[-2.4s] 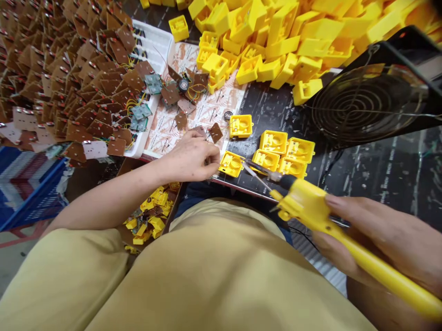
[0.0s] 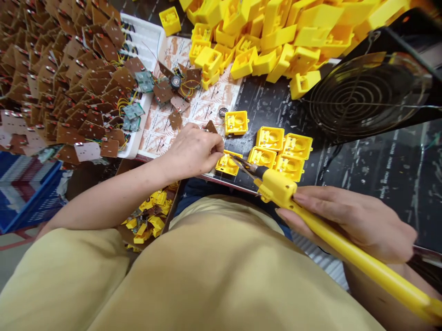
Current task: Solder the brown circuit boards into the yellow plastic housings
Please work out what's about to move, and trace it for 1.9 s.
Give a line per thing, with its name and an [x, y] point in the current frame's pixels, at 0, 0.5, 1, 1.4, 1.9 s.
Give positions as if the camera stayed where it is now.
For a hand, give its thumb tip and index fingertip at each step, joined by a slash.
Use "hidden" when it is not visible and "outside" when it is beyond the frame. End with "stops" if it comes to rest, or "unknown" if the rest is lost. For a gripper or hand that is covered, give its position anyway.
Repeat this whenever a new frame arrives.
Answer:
yellow soldering gun: [282, 191] [276, 191] [332, 152] [282, 145] [284, 143]
yellow plastic housing: [262, 159] [262, 159] [262, 159] [252, 161] [251, 162]
left hand: [218, 152]/[216, 156] [217, 153]/[216, 157] [218, 149]/[217, 148] [179, 131]/[182, 134] [193, 136]/[186, 131]
right hand: [288, 209]/[288, 202] [270, 212]/[275, 195] [291, 180]/[291, 166] [257, 171]/[262, 161] [255, 174]/[260, 159]

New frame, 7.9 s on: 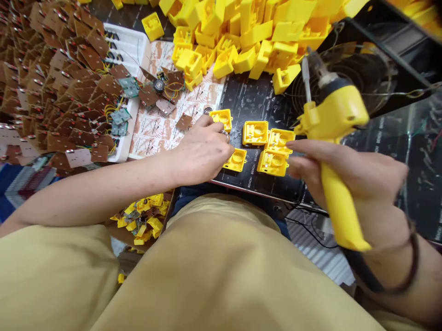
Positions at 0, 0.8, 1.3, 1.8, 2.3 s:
yellow soldering gun: [327, 125] [262, 101] [263, 105] [264, 108] [266, 110]
yellow plastic housing: [256, 133] [237, 134] [235, 135] stops
brown circuit board with wires: [184, 122] [178, 126] [177, 136] [180, 138] [174, 132]
left hand: [223, 156]/[215, 162] [180, 130]/[185, 117] [186, 143]/[193, 136] [199, 127]/[203, 129] [192, 109]/[193, 121]
right hand: [281, 156]/[277, 144] [237, 144]/[240, 125] [239, 148]/[240, 127] [238, 150]/[239, 130] [241, 150]/[241, 131]

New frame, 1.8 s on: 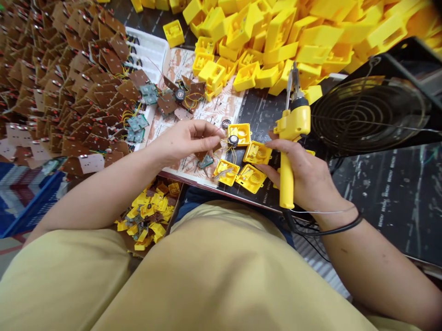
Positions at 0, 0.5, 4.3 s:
left hand: [222, 141]/[222, 142] [218, 124]/[216, 134] [242, 148]/[239, 154]

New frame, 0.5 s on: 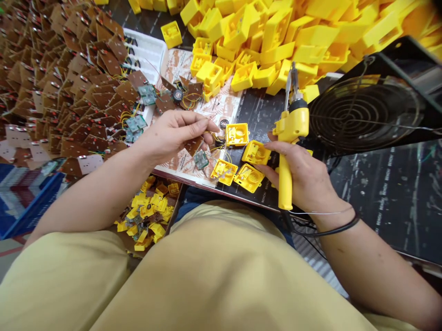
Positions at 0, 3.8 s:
left hand: [216, 124]/[215, 134] [240, 148]/[238, 153]

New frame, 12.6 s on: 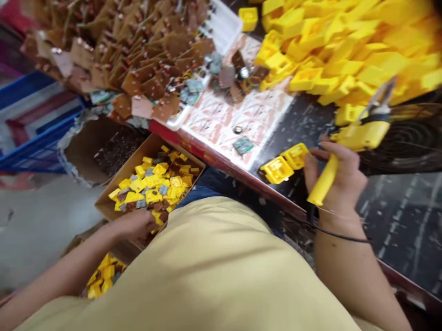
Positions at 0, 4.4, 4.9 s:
yellow soldering gun: [351, 140] hidden [350, 131]
left hand: [164, 217]/[156, 220] [276, 155]/[271, 157] [289, 37]/[278, 40]

